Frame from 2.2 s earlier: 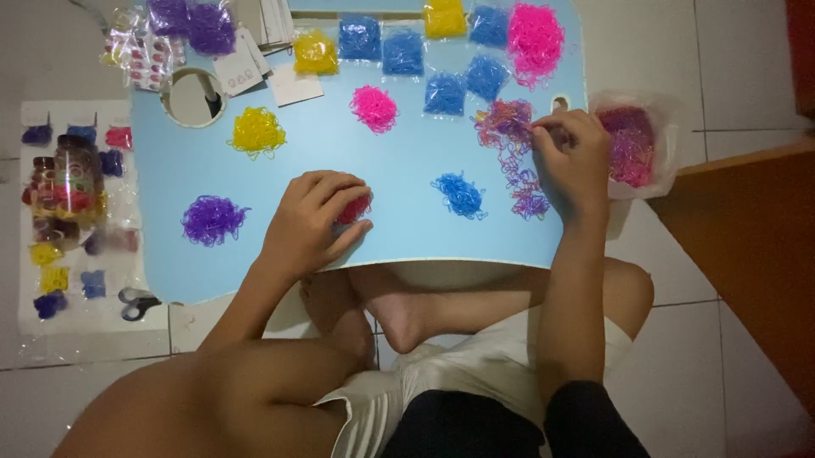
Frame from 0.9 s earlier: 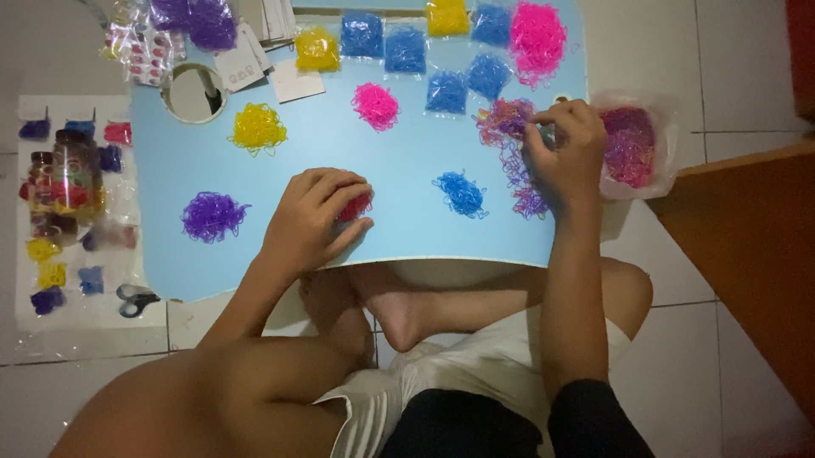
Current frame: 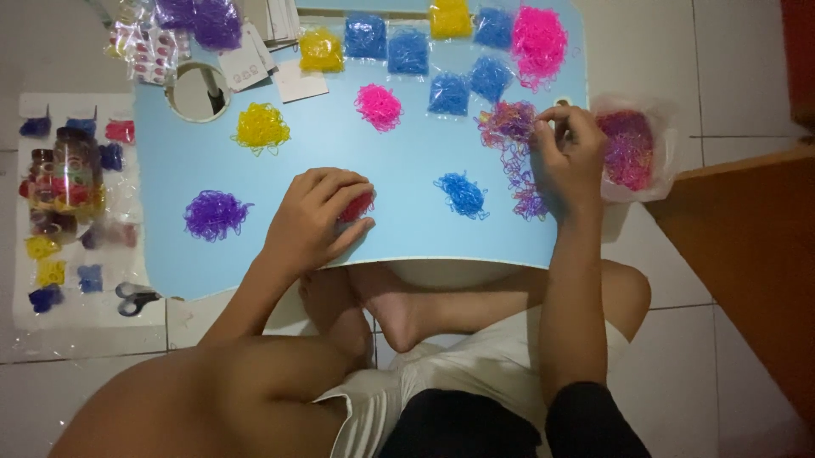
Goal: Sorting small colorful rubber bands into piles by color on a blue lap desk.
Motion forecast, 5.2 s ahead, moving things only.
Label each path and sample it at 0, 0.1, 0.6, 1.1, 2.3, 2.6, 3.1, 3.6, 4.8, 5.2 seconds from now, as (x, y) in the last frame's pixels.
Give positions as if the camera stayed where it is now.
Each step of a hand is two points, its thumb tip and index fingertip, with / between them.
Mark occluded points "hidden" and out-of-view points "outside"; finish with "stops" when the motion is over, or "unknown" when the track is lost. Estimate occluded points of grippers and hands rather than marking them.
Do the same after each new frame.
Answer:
small pink rubber band: (534, 122) (535, 123) (407, 108) hidden hidden hidden hidden hidden hidden hidden
left hand: (369, 219)/(372, 189) (369, 219)/(371, 190) (367, 216)/(366, 186) (360, 219)/(359, 190) (377, 227)/(368, 165) (382, 218)/(383, 191) (378, 215)/(380, 178) stops
right hand: (538, 123)/(535, 120) (539, 121)/(537, 120) (410, 112)/(406, 106) (380, 140)/(377, 131) (458, 201)/(456, 208) (563, 179)/(551, 178) (538, 178)/(534, 175) (556, 150)/(557, 143) (550, 166)/(552, 169) (553, 171)/(555, 168)

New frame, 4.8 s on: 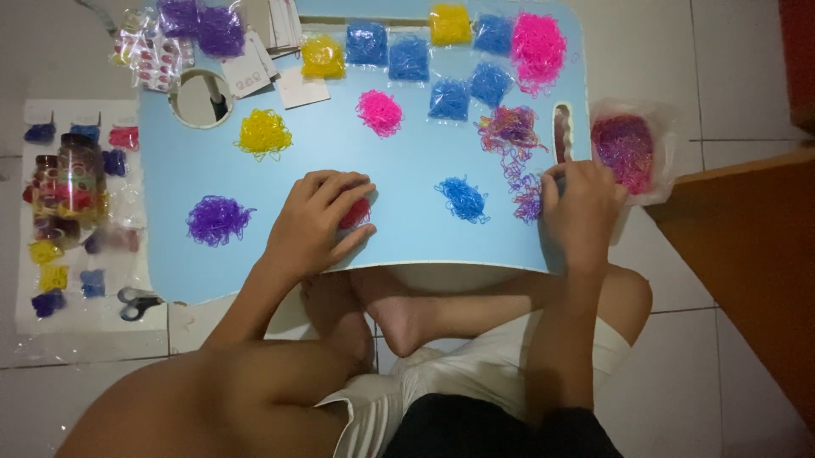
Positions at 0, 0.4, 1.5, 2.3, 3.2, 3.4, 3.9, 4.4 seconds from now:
left hand: (371, 226)/(372, 188) (372, 226)/(371, 188) (371, 223)/(361, 169) (371, 224)/(369, 181) stops
right hand: (546, 174)/(549, 176) (549, 178)/(551, 176) (433, 210)/(468, 161) (499, 181)/(495, 182) (533, 185)/(533, 183) (541, 182)/(538, 183) (552, 185)/(554, 185) (549, 186)/(551, 178)

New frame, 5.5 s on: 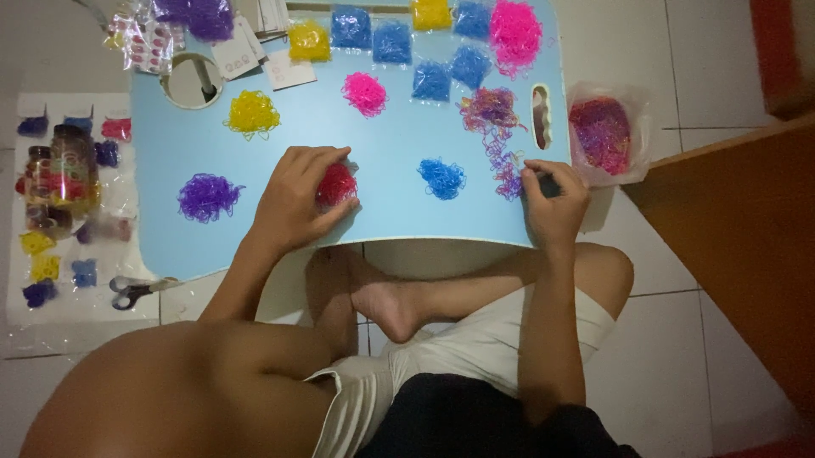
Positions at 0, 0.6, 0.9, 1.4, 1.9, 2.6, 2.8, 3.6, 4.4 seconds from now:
left hand: (355, 202)/(348, 151) (338, 177)/(329, 132) (342, 186)/(339, 148) (355, 206)/(349, 159) (358, 208)/(358, 177) (325, 176)/(323, 141) (325, 175)/(323, 141) (340, 183)/(334, 149) (342, 183)/(334, 149)
right hand: (527, 168)/(525, 164) (532, 166)/(533, 166) (431, 189)/(429, 191) (382, 174)/(368, 168) (530, 174)/(516, 169) (495, 182)/(507, 169) (508, 172)/(508, 170) (521, 169)/(520, 165) (497, 169)/(503, 164)

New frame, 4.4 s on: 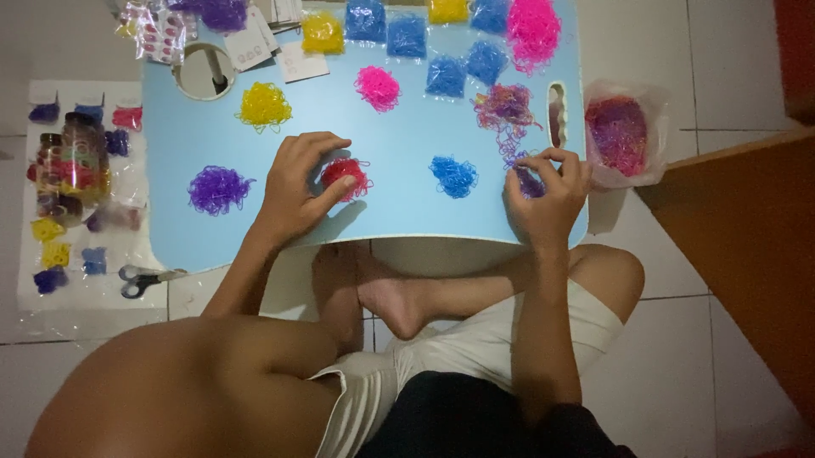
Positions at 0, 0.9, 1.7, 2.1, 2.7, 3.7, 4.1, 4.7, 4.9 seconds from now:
small purple rubber band: hidden hidden hidden hidden (525, 158) (379, 191) (246, 179) hidden hidden
left hand: (356, 179)/(349, 143) (358, 181)/(349, 144) (360, 183)/(350, 146) (359, 185)/(349, 148) (359, 185)/(348, 147) (352, 185)/(354, 184) (231, 174)/(232, 168) (280, 176)/(281, 160) (326, 175)/(327, 159)
right hand: (512, 169)/(518, 165) (524, 161)/(518, 161) (526, 161)/(522, 167) (524, 158)/(521, 166) (530, 162)/(531, 162) (386, 195)/(381, 192) (519, 176)/(516, 167) (525, 169)/(523, 167) (515, 166)/(513, 163)

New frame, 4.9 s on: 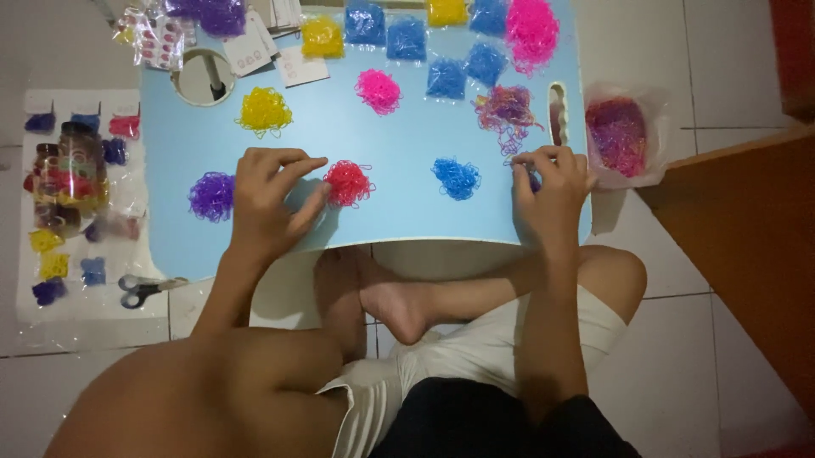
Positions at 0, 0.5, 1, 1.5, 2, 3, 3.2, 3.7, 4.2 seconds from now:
small yellow rubber band: hidden hidden hidden (555, 161) (549, 172) (487, 184) (484, 189) (271, 86) hidden
left hand: (325, 177)/(326, 162) (326, 173)/(322, 153) (353, 185)/(354, 162) (477, 186)/(486, 163) (475, 217)/(483, 195) (482, 195)/(480, 197) (476, 189)/(473, 200) (254, 74)/(251, 68) (239, 92)/(241, 77)
right hand: (515, 164)/(513, 161) (511, 186)/(518, 183) (520, 180)/(523, 181) (567, 164)/(563, 166) (550, 172)/(548, 176) (497, 178)/(494, 175) (503, 174)/(500, 175) (535, 171)/(542, 166) (529, 168)/(534, 163)

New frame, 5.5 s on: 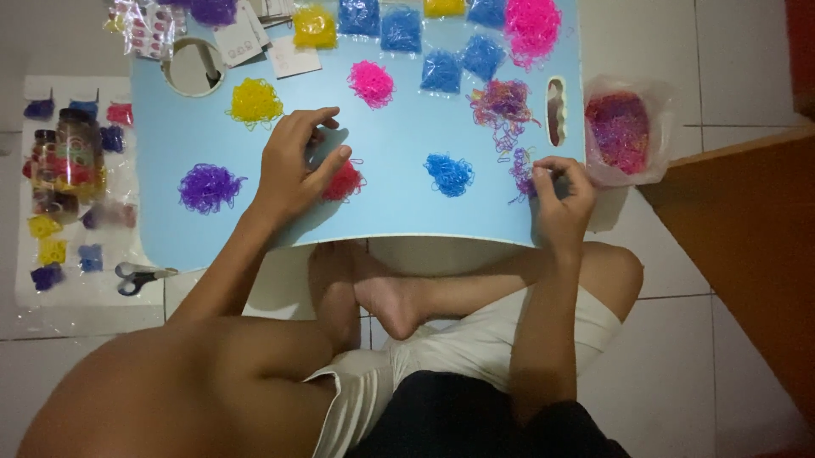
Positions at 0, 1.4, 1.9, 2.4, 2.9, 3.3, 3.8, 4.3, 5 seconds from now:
left hand: (347, 144)/(335, 110) (348, 148)/(338, 115) (352, 154)/(345, 126) stops
right hand: (538, 169)/(535, 168) (533, 169)/(526, 162) (537, 167)/(525, 162) (541, 199)/(538, 170) (535, 188)/(536, 172) (517, 166)/(515, 160) (497, 128)/(495, 128) (491, 126)/(488, 129) (510, 123)/(507, 120)

